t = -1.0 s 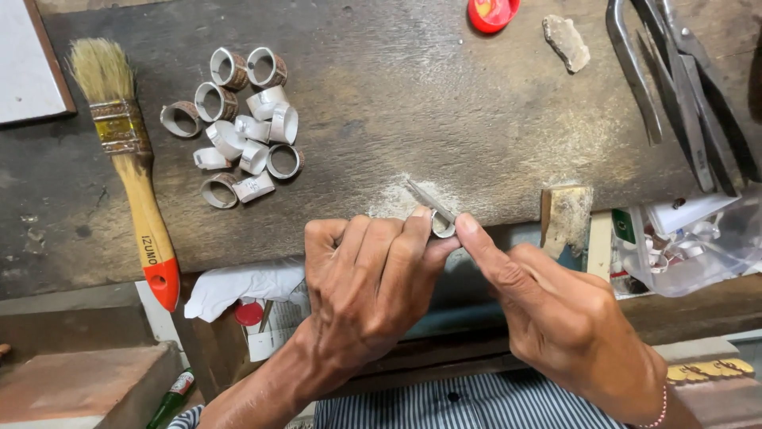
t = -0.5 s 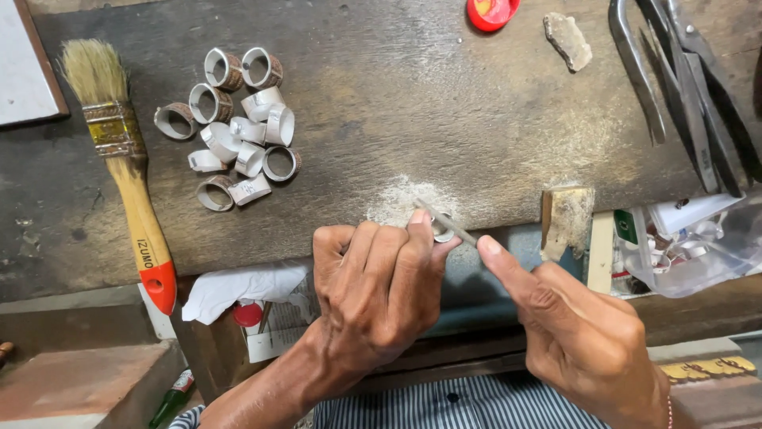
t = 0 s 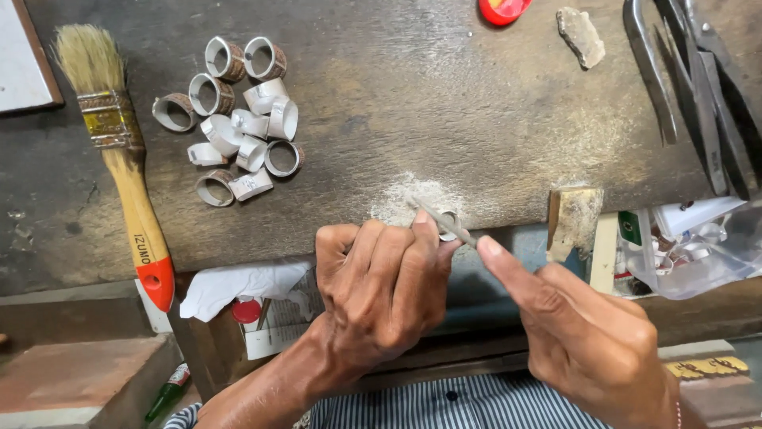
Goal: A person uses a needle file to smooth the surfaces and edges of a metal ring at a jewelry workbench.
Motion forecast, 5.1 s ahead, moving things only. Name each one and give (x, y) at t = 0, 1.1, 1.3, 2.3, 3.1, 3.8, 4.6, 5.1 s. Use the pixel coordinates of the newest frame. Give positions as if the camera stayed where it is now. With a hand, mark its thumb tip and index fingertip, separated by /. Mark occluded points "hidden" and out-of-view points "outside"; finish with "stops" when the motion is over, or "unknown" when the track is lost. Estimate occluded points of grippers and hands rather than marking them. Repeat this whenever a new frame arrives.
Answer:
slim steel needle file: (445, 223) (432, 210) (422, 198) (447, 227) (460, 211) (438, 197) (453, 224) (449, 215)
right hand: (526, 280)/(493, 249) (521, 267)/(470, 237) (516, 258)/(472, 227) (523, 292)/(492, 257) (531, 273)/(503, 239) (508, 259)/(479, 225) (532, 280)/(495, 250) (525, 269)/(490, 241)

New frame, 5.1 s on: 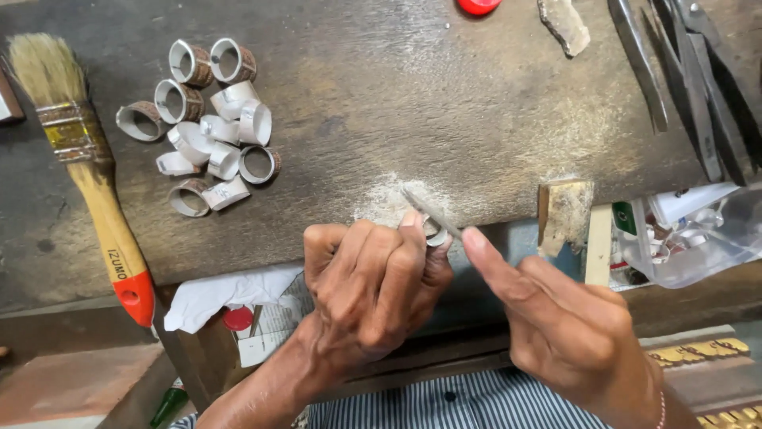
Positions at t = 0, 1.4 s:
slim steel needle file: (433, 214) (413, 194)
right hand: (512, 265)/(474, 239) (496, 249)/(454, 218)

